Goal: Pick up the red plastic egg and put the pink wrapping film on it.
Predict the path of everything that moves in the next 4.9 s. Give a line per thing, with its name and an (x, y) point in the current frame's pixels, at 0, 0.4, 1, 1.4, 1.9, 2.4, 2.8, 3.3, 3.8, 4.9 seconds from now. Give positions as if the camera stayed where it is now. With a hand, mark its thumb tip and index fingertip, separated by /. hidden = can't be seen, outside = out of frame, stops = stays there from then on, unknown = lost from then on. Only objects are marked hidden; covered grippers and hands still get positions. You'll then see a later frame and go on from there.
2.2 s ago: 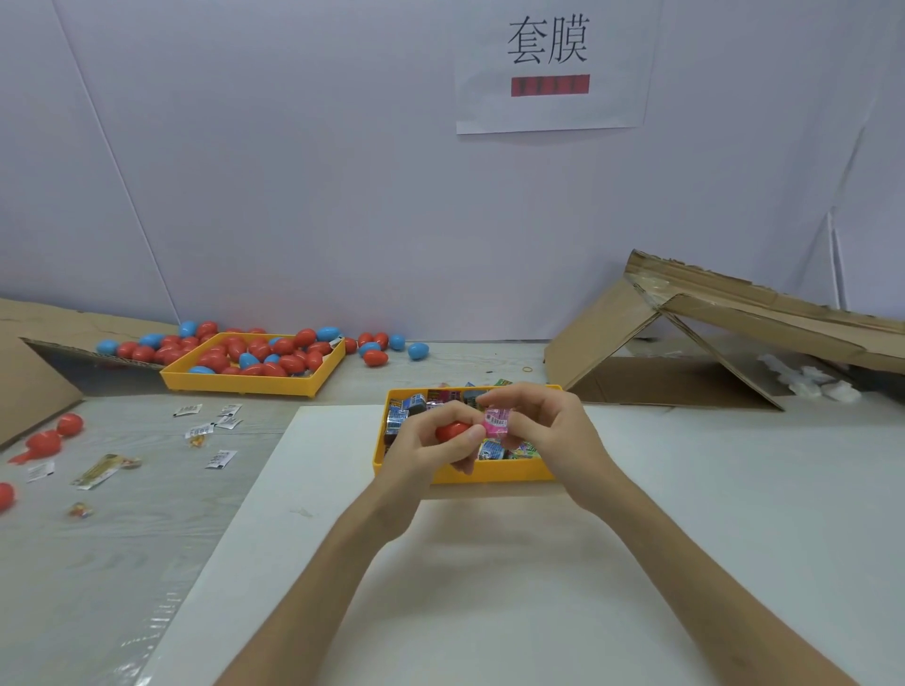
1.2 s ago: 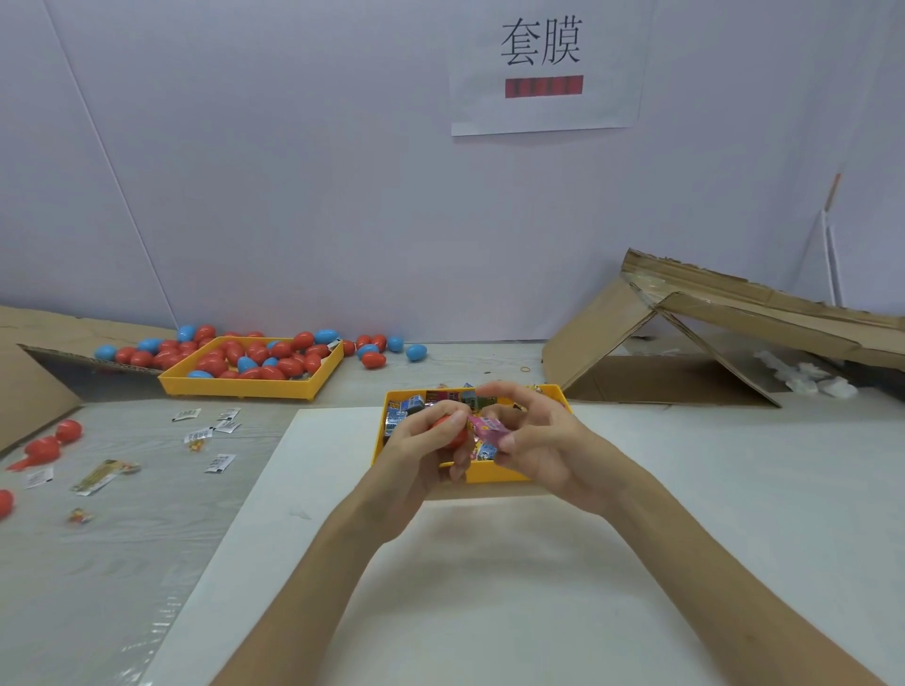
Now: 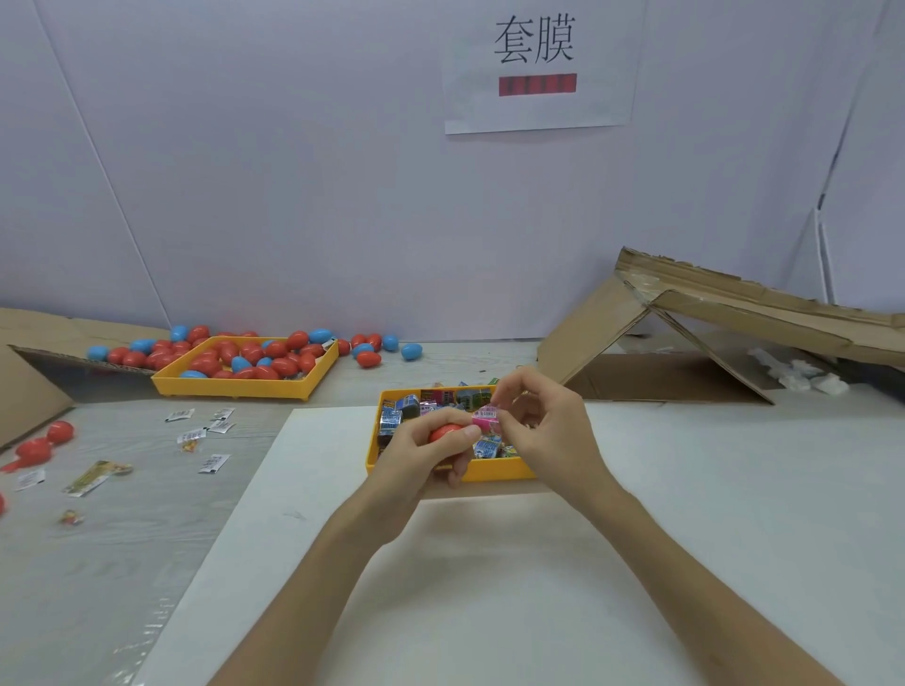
red plastic egg: (447, 434) (443, 433) (438, 417) (443, 406) (453, 405) (474, 422) (480, 427) (482, 425) (476, 418) (471, 413)
pink wrapping film: (485, 417) (477, 417) (493, 399) (495, 399) (490, 394) (495, 402) (495, 407) (494, 403) (496, 395) (488, 393)
left hand: (481, 431)/(480, 440) (464, 409)/(466, 431) (436, 393)/(474, 391) (441, 401)/(452, 379) (448, 404)/(457, 378) (479, 427)/(479, 384) (482, 438)/(484, 401) (482, 434)/(482, 404) (474, 427)/(477, 396) (471, 418)/(467, 388)
right hand: (494, 413)/(500, 407) (473, 416)/(491, 405) (484, 405)/(488, 409) (493, 402)/(496, 402) (486, 403)/(486, 407) (518, 406)/(485, 395) (508, 405)/(491, 405) (503, 403)/(493, 404) (504, 391)/(499, 377) (492, 396)/(487, 401)

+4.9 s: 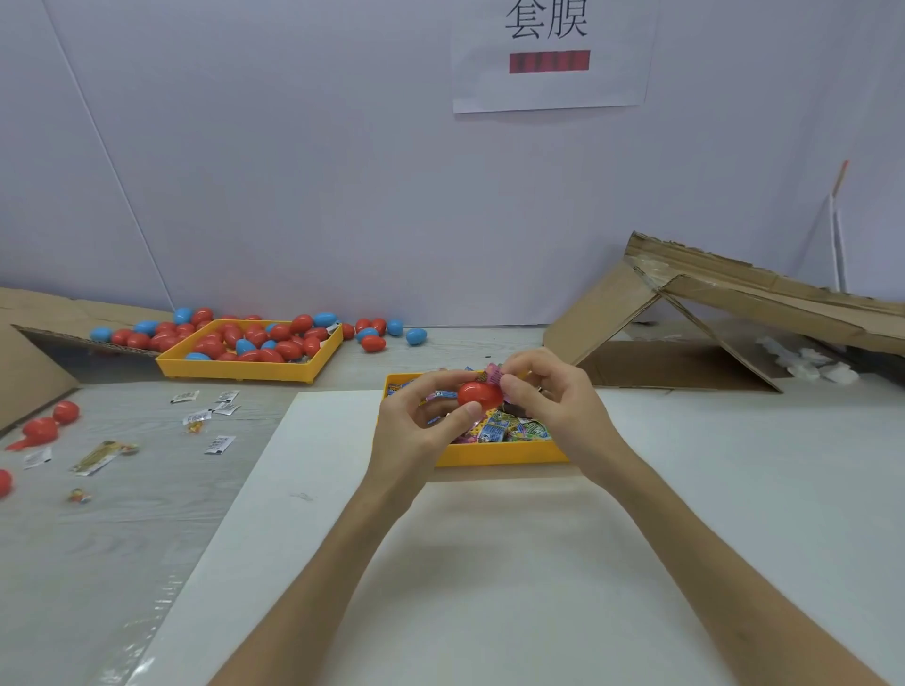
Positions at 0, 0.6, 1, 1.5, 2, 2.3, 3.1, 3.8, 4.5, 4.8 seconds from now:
red plastic egg: (479, 396) (480, 400) (480, 399) (475, 393) (465, 385) (462, 383) (477, 392) (482, 400) (482, 404) (482, 409)
pink wrapping film: (496, 376) (499, 382) (498, 384) (490, 376) (480, 371) (473, 373) (487, 387) (489, 398) (489, 401) (489, 407)
left hand: (479, 401)/(475, 371) (485, 407)/(483, 375) (484, 407)/(482, 375) (475, 398)/(470, 369) (466, 386)/(459, 361) (457, 382)/(458, 360) (467, 390)/(474, 372) (476, 409)/(479, 393) (465, 402)/(476, 394) (464, 408)/(472, 405)
right hand: (500, 379)/(496, 384) (495, 385)/(496, 392) (510, 378)/(490, 384) (517, 371)/(499, 378) (507, 376)/(496, 370) (498, 383)/(490, 377) (479, 401)/(483, 358) (475, 417)/(483, 385) (473, 417)/(477, 386) (469, 421)/(475, 388)

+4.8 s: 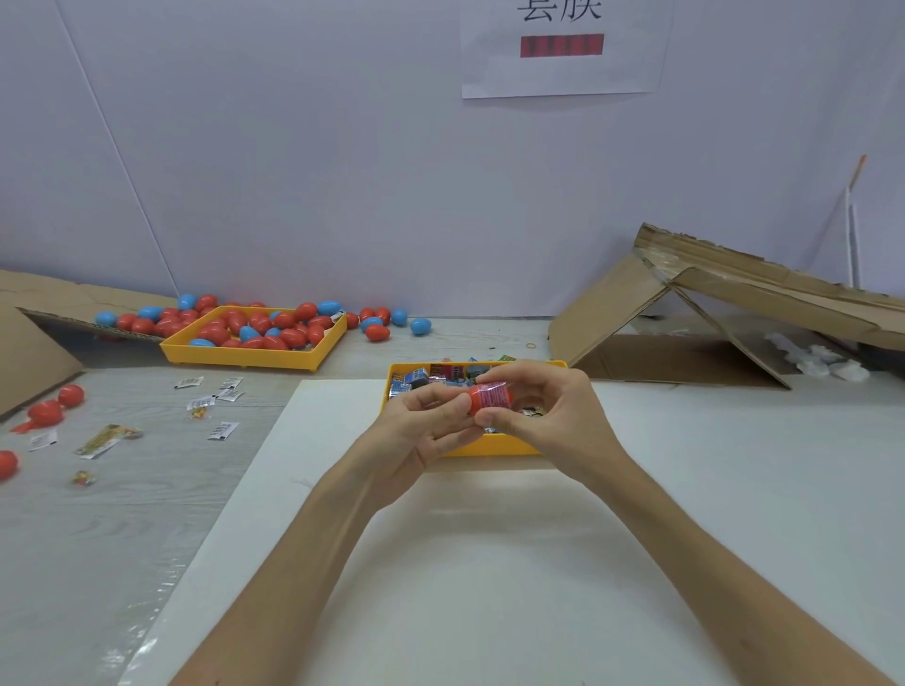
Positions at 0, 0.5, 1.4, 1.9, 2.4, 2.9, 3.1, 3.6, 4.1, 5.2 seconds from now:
red plastic egg: (486, 399) (487, 384) (480, 384) (478, 385) (476, 384) (480, 391) (481, 395) (484, 395) (487, 399) (482, 380)
pink wrapping film: (493, 397) (486, 381) (480, 383) (478, 385) (476, 384) (478, 394) (479, 398) (484, 396) (483, 403) (482, 380)
left hand: (469, 397)/(477, 395) (471, 384)/(485, 369) (469, 382)/(483, 359) (477, 384)/(488, 353) (483, 404)/(470, 354) (492, 418)/(474, 367) (491, 421)/(478, 374) (488, 413)/(476, 371) (484, 406)/(482, 366) (463, 368)/(499, 362)
right hand: (474, 411)/(479, 378) (475, 407)/(483, 360) (485, 390)/(479, 372) (496, 379)/(478, 358) (489, 385)/(491, 367) (494, 391)/(498, 392) (498, 396)/(501, 400) (511, 383)/(511, 390) (494, 399)/(502, 387) (491, 393)/(490, 367)

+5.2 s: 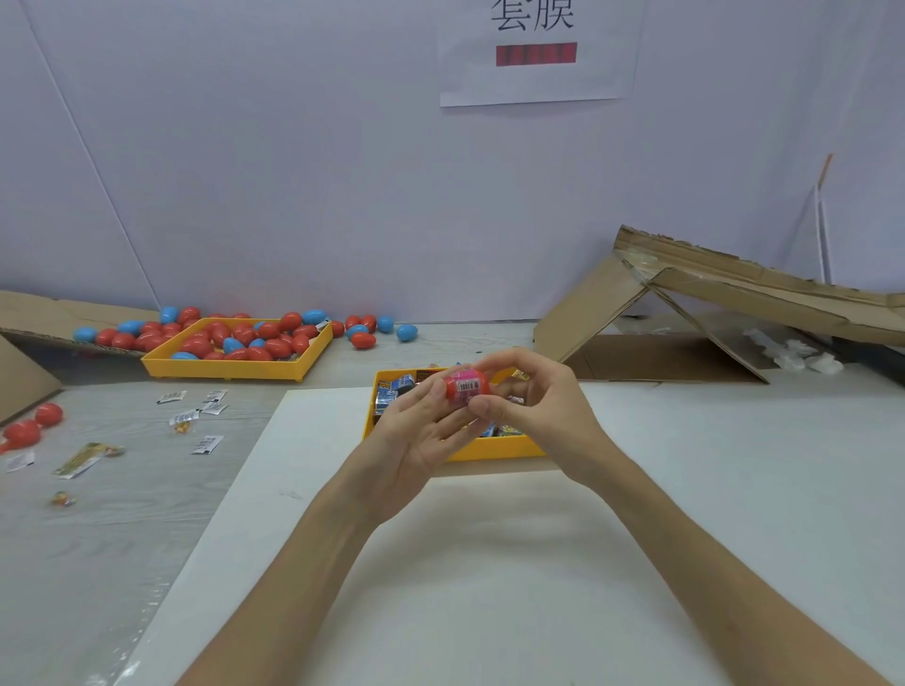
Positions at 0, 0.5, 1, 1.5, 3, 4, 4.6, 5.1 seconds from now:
red plastic egg: (465, 385) (468, 393) (477, 410) (461, 393) (467, 402) (451, 388) (443, 398) (461, 394)
pink wrapping film: (465, 385) (469, 392) (477, 410) (461, 391) (469, 400) (451, 384) (437, 397) (457, 392)
left hand: (447, 373)/(482, 366) (464, 390)/(468, 360) (477, 422)/(474, 375) (472, 411)/(459, 363) (471, 413)/(465, 378) (469, 399)/(455, 361) (481, 410)/(441, 384) (445, 382)/(460, 381)
right hand: (474, 398)/(473, 371) (486, 372)/(470, 367) (485, 390)/(473, 393) (474, 392)/(476, 381) (488, 392)/(491, 400) (473, 392)/(467, 370) (448, 419)/(451, 376) (462, 412)/(464, 377)

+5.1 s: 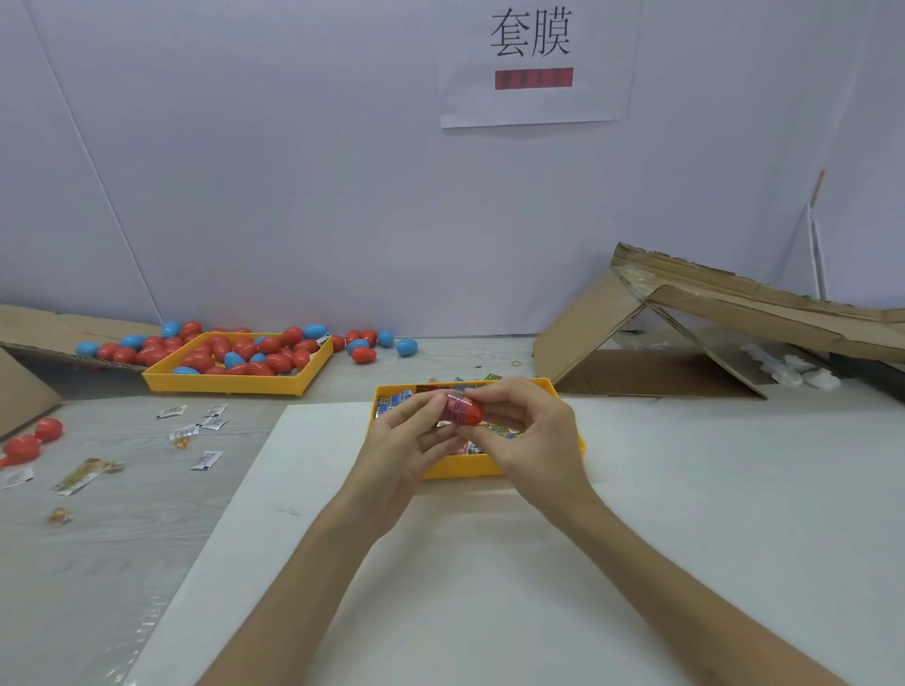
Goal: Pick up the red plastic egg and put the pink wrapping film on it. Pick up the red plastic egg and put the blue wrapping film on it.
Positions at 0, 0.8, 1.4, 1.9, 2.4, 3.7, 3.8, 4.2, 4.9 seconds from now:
red plastic egg: (461, 410) (461, 408) (642, 222) hidden hidden hidden hidden hidden hidden
pink wrapping film: (457, 409) (468, 408) (646, 220) hidden hidden hidden hidden hidden hidden
red plastic egg: hidden hidden hidden hidden hidden hidden hidden (452, 376) (482, 418)
left hand: (445, 398)/(460, 397) (445, 396)/(449, 406) (403, 388)/(421, 408) (424, 423)/(438, 417) (413, 423)/(428, 416) (287, 350)/(280, 348) (287, 337)/(279, 329) (465, 369)/(458, 369) (495, 401)/(488, 410)
right hand: (462, 428)/(464, 393) (469, 416)/(469, 390) (621, 238)/(597, 245) (550, 390)/(536, 391) (489, 431)/(476, 434) (495, 432)/(492, 427) (500, 428)/(498, 423) (501, 441)/(498, 435) (503, 443)/(492, 441)

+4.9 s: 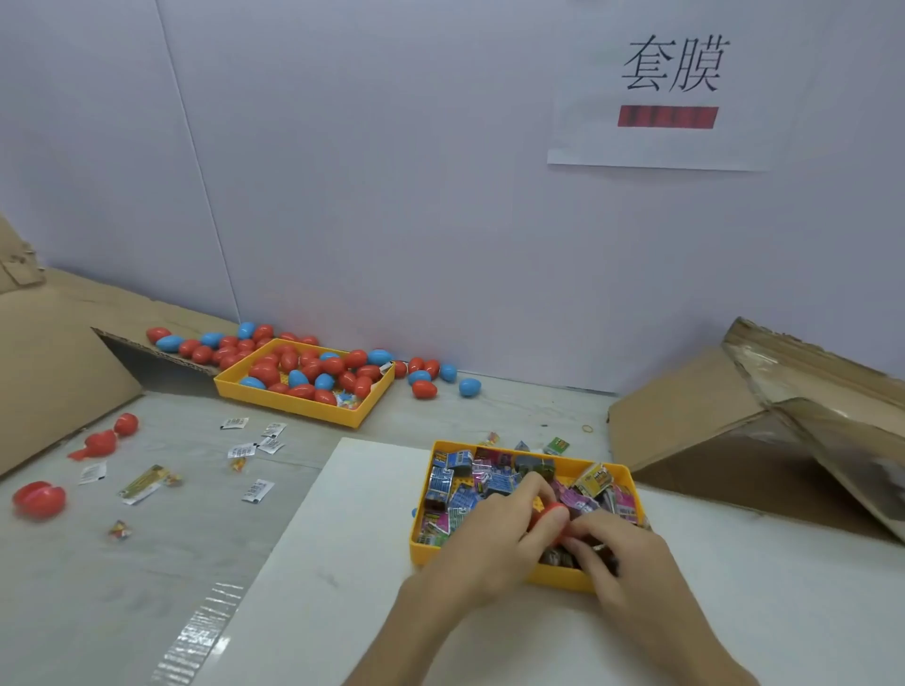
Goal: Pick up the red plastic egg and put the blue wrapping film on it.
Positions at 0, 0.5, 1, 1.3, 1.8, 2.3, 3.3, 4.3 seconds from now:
red plastic egg: (550, 522) (548, 529) (534, 487) (524, 503) (524, 511) (530, 513) (533, 520) (542, 533)
blue wrapping film: hidden hidden (586, 509) (585, 501) (585, 518) (581, 523) (589, 519) (598, 527)
left hand: (570, 508)/(558, 512) (564, 508)/(557, 515) (550, 480)/(548, 473) (559, 488)/(566, 502) (578, 512)/(588, 511) (573, 506)/(583, 508) (580, 520)/(586, 517) (590, 530)/(589, 563)
right hand: (568, 549)/(557, 550) (563, 549)/(560, 546) (606, 504)/(599, 514) (601, 509)/(595, 501) (579, 526)/(591, 484) (577, 518)/(570, 515) (597, 505)/(587, 510) (604, 510)/(618, 518)

